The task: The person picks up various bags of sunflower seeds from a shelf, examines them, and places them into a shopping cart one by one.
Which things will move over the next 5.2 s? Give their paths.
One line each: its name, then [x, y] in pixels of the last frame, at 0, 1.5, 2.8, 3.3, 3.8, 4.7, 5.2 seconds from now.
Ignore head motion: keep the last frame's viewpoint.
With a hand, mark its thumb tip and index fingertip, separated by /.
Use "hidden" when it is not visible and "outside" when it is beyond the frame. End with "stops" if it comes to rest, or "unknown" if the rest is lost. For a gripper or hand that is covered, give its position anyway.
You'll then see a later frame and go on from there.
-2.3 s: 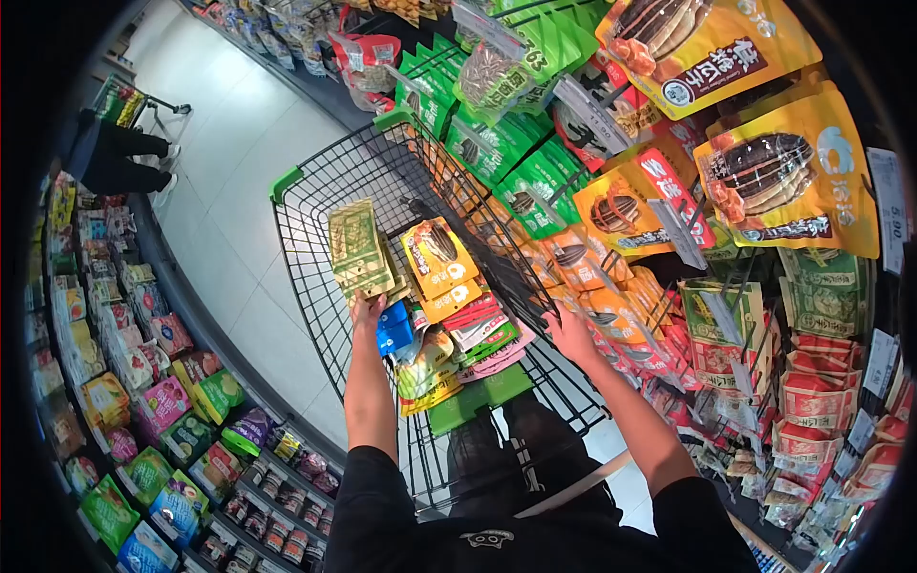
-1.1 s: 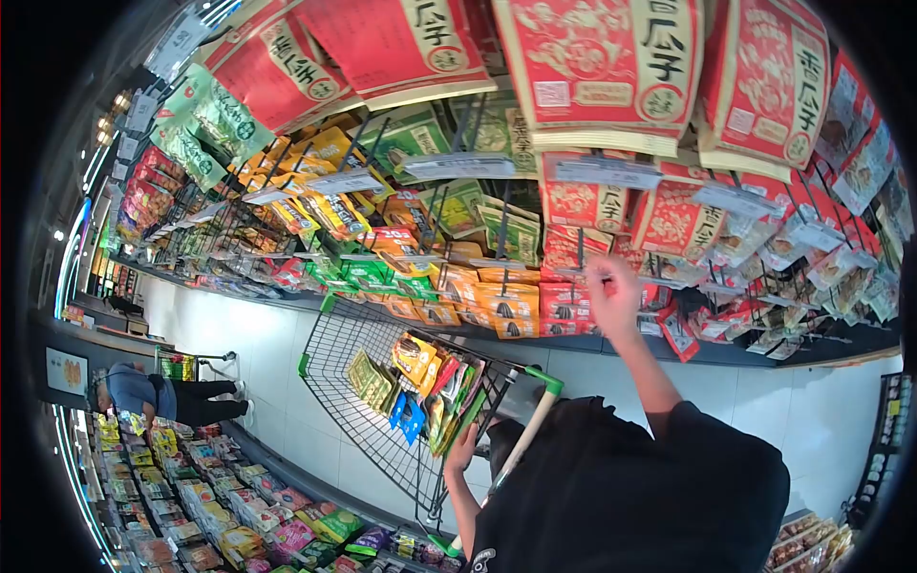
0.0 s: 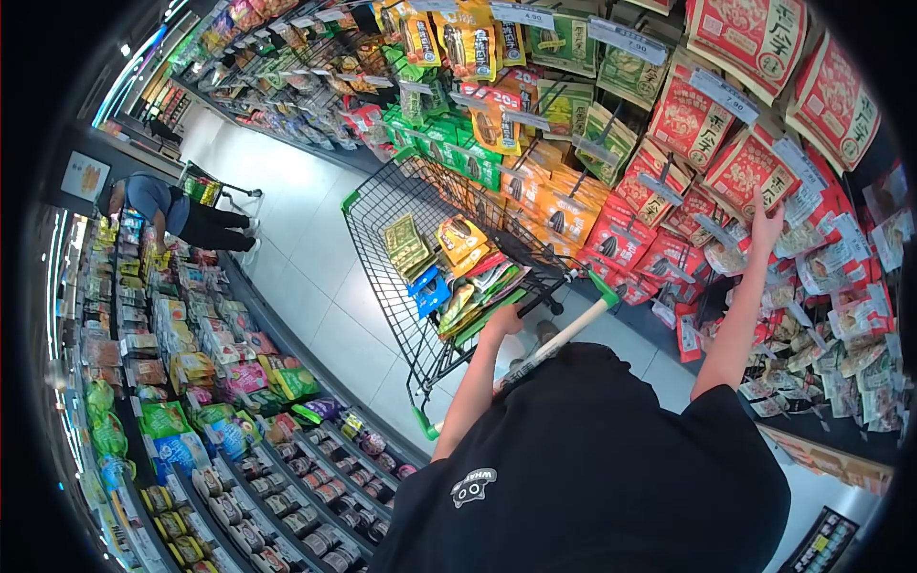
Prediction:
wire shopping cart with green trim: [451, 272] [481, 281] [482, 267] stops
red and tan paper seed bag: [749, 175] [743, 184] [733, 242] [634, 264] [630, 260] [644, 249] hidden
red and tan paper seed bag: hidden hidden [701, 205] [591, 244] [569, 239] [572, 243] [606, 268]
left hand: [518, 322]/[524, 308] [550, 344]/[544, 328] [593, 286]/[583, 270] [604, 278]/[591, 257] [581, 268]/[569, 255] [556, 267]/[546, 256] [591, 281]/[584, 274]
right hand: [758, 188]/[772, 190] [750, 202]/[761, 182] [750, 284]/[742, 247] [660, 298]/[649, 271] [652, 283]/[642, 262] [665, 260]/[665, 247] [641, 262]/[625, 261]

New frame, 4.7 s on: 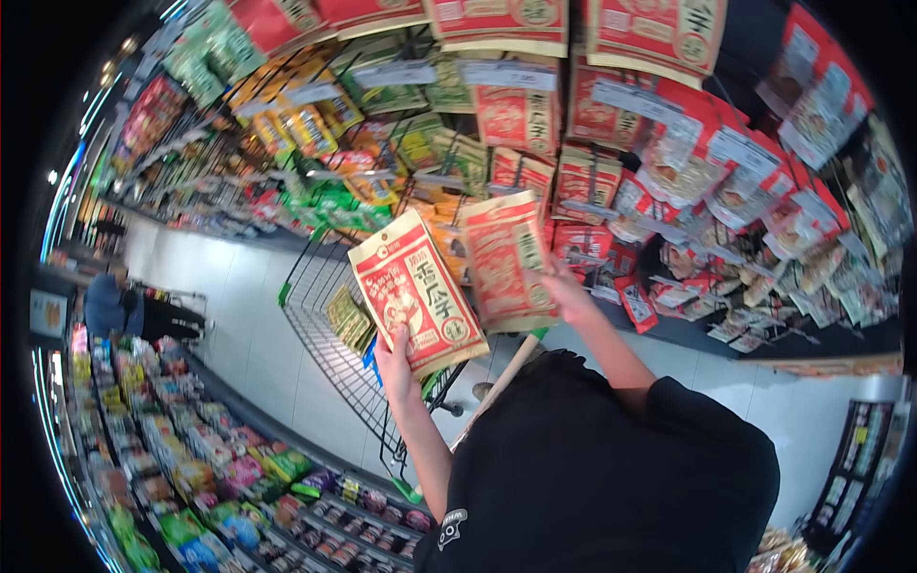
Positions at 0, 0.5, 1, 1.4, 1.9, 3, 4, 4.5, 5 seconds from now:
wire shopping cart with green trim: [351, 337] [351, 337] [351, 337] [351, 337] [351, 337] [360, 345] [383, 336] [374, 322] [361, 308]
red and tan paper seed bag: [507, 264] hidden hidden hidden hidden hidden [408, 384] [419, 397] [419, 397]
red and tan paper seed bag: [417, 294] [468, 300] [466, 303] [451, 340] [429, 396] [355, 372] [391, 350] stops
left hand: [404, 323]/[399, 313] [450, 321]/[447, 314] [452, 324]/[433, 308] [414, 352]/[374, 330] [392, 405]/[386, 403] [364, 380]/[365, 374] [409, 391]/[407, 390] [426, 363]/[419, 358] [420, 334]/[421, 336]
right hand: [524, 271]/[530, 253] [503, 280]/[495, 282] [480, 308]/[492, 277] [465, 343]/[457, 307] [447, 399]/[417, 366] [457, 366]/[456, 356] [470, 352]/[470, 344] [448, 351]/[468, 342] [446, 349]/[463, 336]

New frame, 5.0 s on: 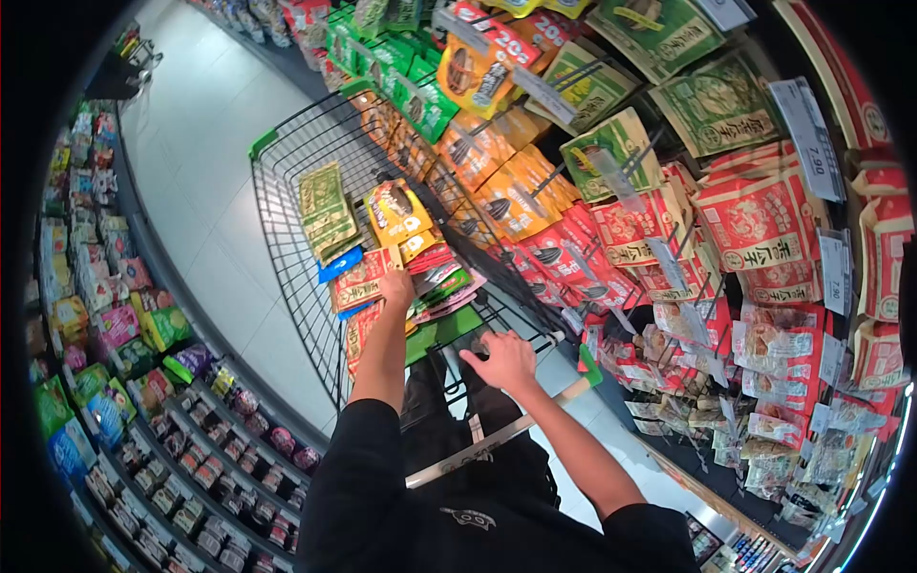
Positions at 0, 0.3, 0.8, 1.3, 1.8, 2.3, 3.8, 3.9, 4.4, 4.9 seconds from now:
wire shopping cart with green trim: [394, 251] [376, 265] [384, 286] [391, 290] [384, 275] [376, 287] [421, 319] [435, 325] [442, 317] [454, 323]
red and tan paper seed bag: [364, 281] [372, 293] [354, 308] [368, 302] [370, 286] [375, 313] [388, 324] stops
left hand: [405, 279]/[404, 281] [381, 320]/[377, 323] [341, 344]/[336, 345] [386, 354]/[383, 344] [408, 298]/[401, 300] [346, 340]/[346, 342] [433, 403]/[423, 399] [455, 408]/[447, 401] [465, 390]/[457, 388] [464, 393]/[456, 387]
right hand: [468, 355]/[490, 345] [466, 358]/[490, 347] [468, 359]/[492, 350] [472, 359]/[493, 348] [466, 358]/[489, 352] [470, 362]/[491, 355] [491, 377]/[506, 368] [501, 387]/[510, 374] [735, 412]/[731, 407] [744, 422]/[745, 421]

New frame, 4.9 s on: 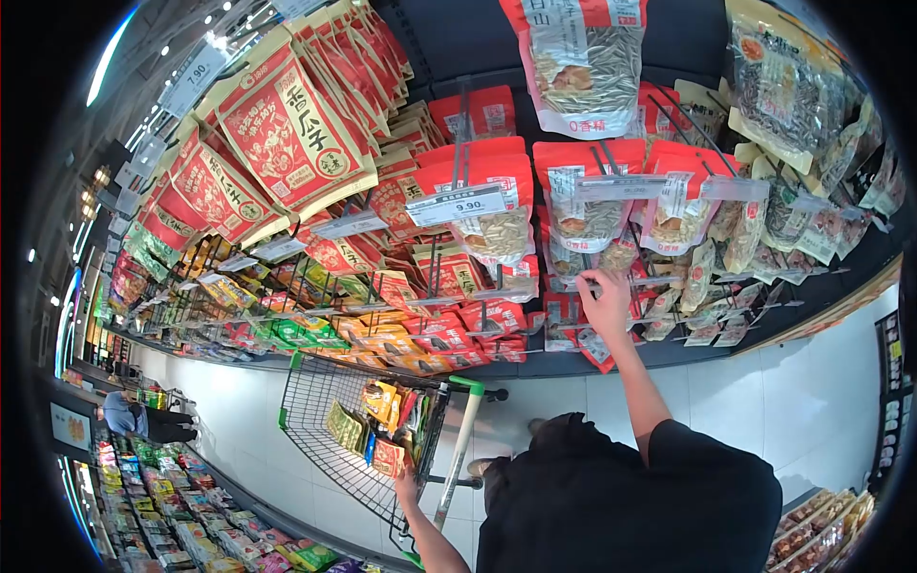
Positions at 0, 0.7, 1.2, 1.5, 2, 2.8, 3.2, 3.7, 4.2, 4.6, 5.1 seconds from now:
wire shopping cart with green trim: [375, 433] [391, 440] [402, 436] [403, 441] [365, 437] stops
red-topped clear seed pouch: [481, 203] [481, 203] [484, 216] [493, 270] [486, 420] [524, 434] hidden hidden hidden hidden hidden
red-topped clear seed pouch: hidden hidden hidden [442, 282] [429, 425] [404, 509] [503, 455] [517, 450] [503, 478] [449, 482] [410, 453]
left hand: [409, 467]/[409, 468] [438, 477]/[440, 481] [458, 475]/[455, 478] [459, 478]/[455, 479] [394, 462]/[407, 441] [354, 506]/[363, 492] [425, 465]/[432, 458] [442, 451]/[441, 443] [431, 462]/[435, 458] [384, 494]/[392, 491] [393, 470]/[402, 467]
right hand: [580, 282]/[589, 276] [497, 176]/[504, 157] [493, 181]/[490, 184] [498, 217]/[493, 211] [452, 378]/[447, 379] [489, 395]/[485, 395] [461, 406]/[456, 409] [468, 406]/[461, 408] [442, 441]/[432, 439] [472, 416]/[472, 404] [483, 436]/[477, 421]

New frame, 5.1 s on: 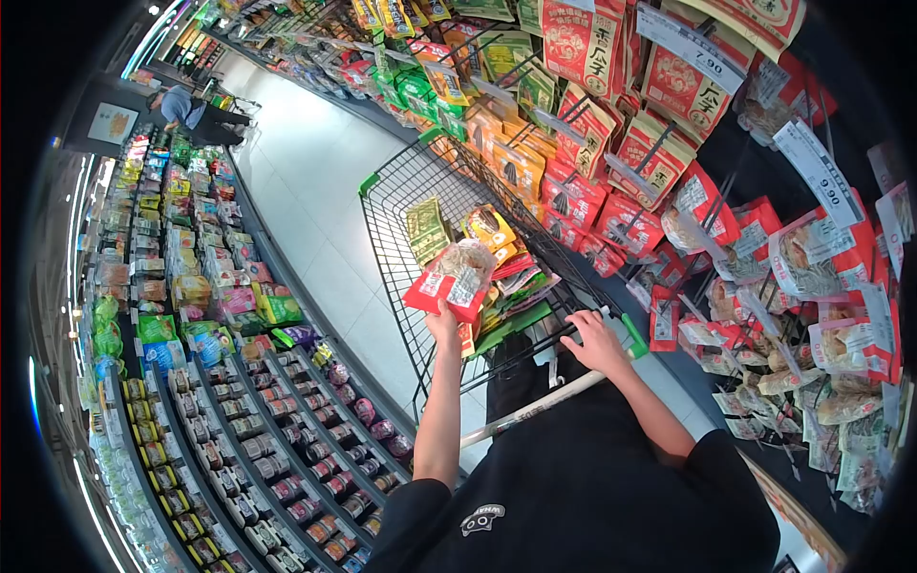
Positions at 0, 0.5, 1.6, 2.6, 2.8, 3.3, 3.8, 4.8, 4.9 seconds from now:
wire shopping cart with green trim: [466, 265] [468, 267] [475, 268] [513, 312] [511, 324] [510, 351] [535, 382] [585, 406] [588, 405]
red-topped clear seed pouch: [453, 279] [507, 284] [507, 274] [674, 506] stops
red-topped pouch of pale seeds: [854, 341] [854, 341] [854, 341] [854, 341] [854, 341] [854, 341] [854, 341] [845, 396] [832, 419]
left hand: [439, 296]/[448, 298] [516, 296]/[521, 292] [529, 310]/[531, 326] [555, 368]/[548, 343] [553, 374]/[549, 351] [559, 391]/[564, 373] [576, 423]/[584, 404] [621, 465]/[626, 446] [625, 463]/[630, 444]
right hand: [566, 340]/[572, 321] [567, 339]/[571, 308] [569, 338]/[573, 311] [581, 349]/[586, 331] [597, 361]/[598, 347] [658, 458]/[663, 446] [860, 421]/[870, 416] [868, 422]/[860, 411] [858, 440]/[852, 431]

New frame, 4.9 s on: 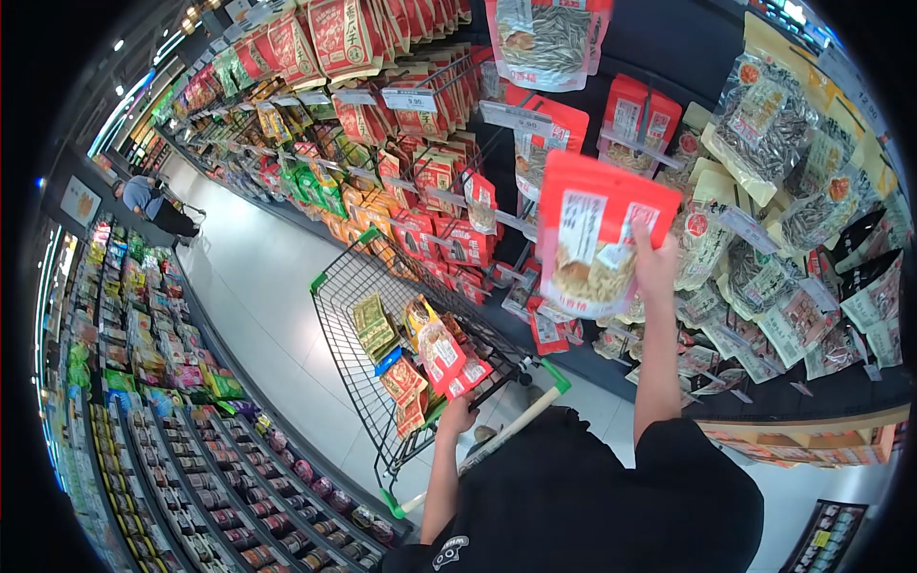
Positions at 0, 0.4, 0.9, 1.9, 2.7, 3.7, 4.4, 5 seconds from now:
wire shopping cart with green trim: [415, 355] [390, 350] stops
red-topped pouch of pale seeds: [602, 236] [505, 358] [498, 408] [495, 403] hidden hidden hidden hidden
red-topped pouch of pale seeds: hidden hidden [458, 427] [426, 433] [508, 411] [390, 364] [409, 386] [408, 384]
left hand: [477, 410]/[476, 393] [406, 347]/[420, 332] [434, 392]/[422, 369] [388, 408]/[402, 395] [478, 387]/[454, 353] [364, 375]/[368, 371] [424, 401]/[423, 395] [419, 405]/[432, 405]
right hand: [636, 220]/[626, 222] [520, 324]/[511, 326] [498, 366]/[488, 368] [505, 364]/[493, 366] [515, 382]/[508, 377] [463, 397]/[471, 393] [468, 393]/[473, 389] [469, 391]/[476, 391]

